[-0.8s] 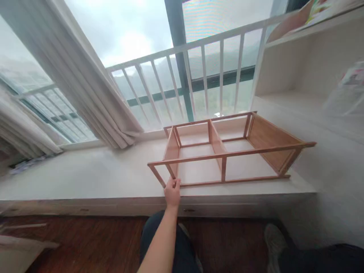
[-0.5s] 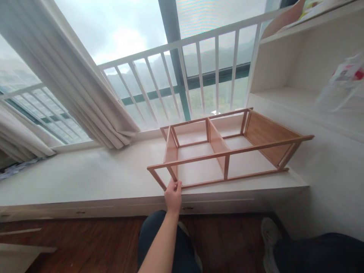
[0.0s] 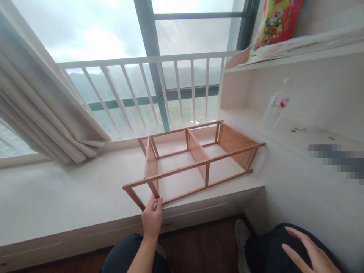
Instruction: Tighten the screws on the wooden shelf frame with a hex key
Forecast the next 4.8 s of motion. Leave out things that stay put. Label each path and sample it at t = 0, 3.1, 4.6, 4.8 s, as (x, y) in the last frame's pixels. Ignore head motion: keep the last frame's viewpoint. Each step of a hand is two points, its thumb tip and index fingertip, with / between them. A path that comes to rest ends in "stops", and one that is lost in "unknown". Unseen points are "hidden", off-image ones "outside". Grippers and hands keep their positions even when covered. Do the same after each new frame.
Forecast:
silver L-shaped hex key: hidden (208, 215) (201, 209) (192, 214)
small metal screw: hidden hidden (283, 117) (247, 147)
left hand: (161, 198)/(162, 200) (212, 215)/(205, 223) (202, 207)/(200, 215) (192, 212)/(191, 220)
right hand: (283, 239)/(282, 226) (239, 167)/(264, 182) (288, 119)/(288, 121) (247, 146)/(247, 148)

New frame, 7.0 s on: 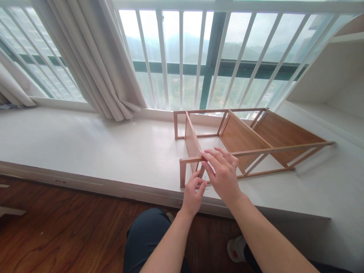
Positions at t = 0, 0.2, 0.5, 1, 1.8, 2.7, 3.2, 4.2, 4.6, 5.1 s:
silver L-shaped hex key: (205, 183) (205, 182) (203, 187) (218, 196) (213, 179) (209, 175) stops
left hand: (206, 182)/(207, 186) (206, 182)/(207, 186) (203, 183)/(205, 186) (214, 184)/(220, 190) (211, 170)/(218, 179) (208, 168)/(212, 177) (207, 168)/(212, 178) (207, 166)/(210, 177) stops
right hand: (204, 162)/(200, 154) (204, 161)/(201, 154) (208, 165)/(206, 155) (225, 197)/(224, 194) (212, 187)/(214, 183) (209, 184)/(211, 179) (208, 183)/(209, 179) (208, 183)/(209, 178) (207, 183)/(209, 180) (213, 181)/(210, 181)

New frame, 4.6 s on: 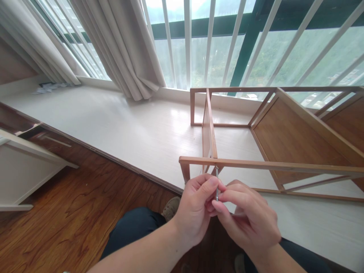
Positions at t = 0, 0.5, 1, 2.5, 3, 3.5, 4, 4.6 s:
left hand: (218, 177)/(221, 193) (221, 176)/(221, 191) (226, 180)/(223, 193) (222, 176)/(220, 189) (222, 177)/(224, 194) (220, 175)/(222, 192) (218, 174)/(220, 189) (220, 177)/(221, 192)
right hand: (214, 201)/(216, 202) (224, 201)/(219, 202) (228, 200)/(222, 199) (224, 198)/(216, 197) (224, 205)/(223, 206) (218, 203)/(220, 206) (216, 200)/(217, 206) (222, 203)/(220, 205)

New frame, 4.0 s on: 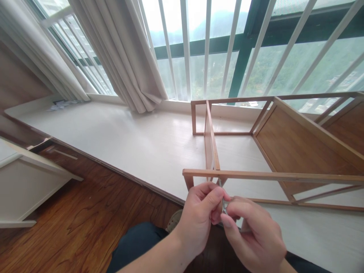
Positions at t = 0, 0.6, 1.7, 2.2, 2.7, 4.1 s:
right hand: (223, 214)/(224, 221) (229, 218)/(227, 220) (225, 214)/(225, 220) (236, 217)/(225, 215) (230, 220)/(230, 220) (234, 217)/(228, 216)

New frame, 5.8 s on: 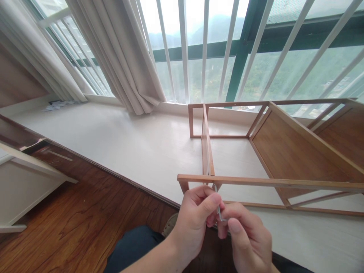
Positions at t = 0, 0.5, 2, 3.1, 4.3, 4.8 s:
silver L-shaped hex key: (219, 209) (220, 208) (227, 215) (223, 208) stops
left hand: (220, 194)/(221, 210) (219, 191)/(223, 210) (224, 195)/(229, 211) (222, 192)/(229, 210) (221, 187)/(229, 207) (221, 188)/(227, 208)
right hand: (229, 223)/(219, 226) (227, 225)/(222, 226) (236, 232)/(226, 222) (220, 221)/(226, 228) (216, 216)/(226, 218) (216, 218)/(223, 221)

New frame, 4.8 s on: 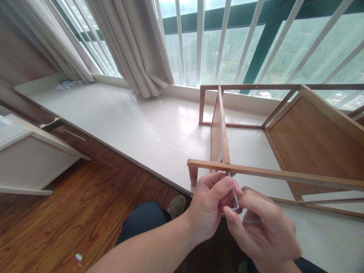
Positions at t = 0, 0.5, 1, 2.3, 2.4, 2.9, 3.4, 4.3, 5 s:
right hand: (224, 206)/(233, 210) (226, 206)/(231, 209) (232, 209)/(228, 210) (222, 208)/(232, 213) (221, 205)/(232, 212) (229, 207)/(230, 210) (234, 209)/(230, 208) (226, 207)/(234, 213) (224, 205)/(232, 211)

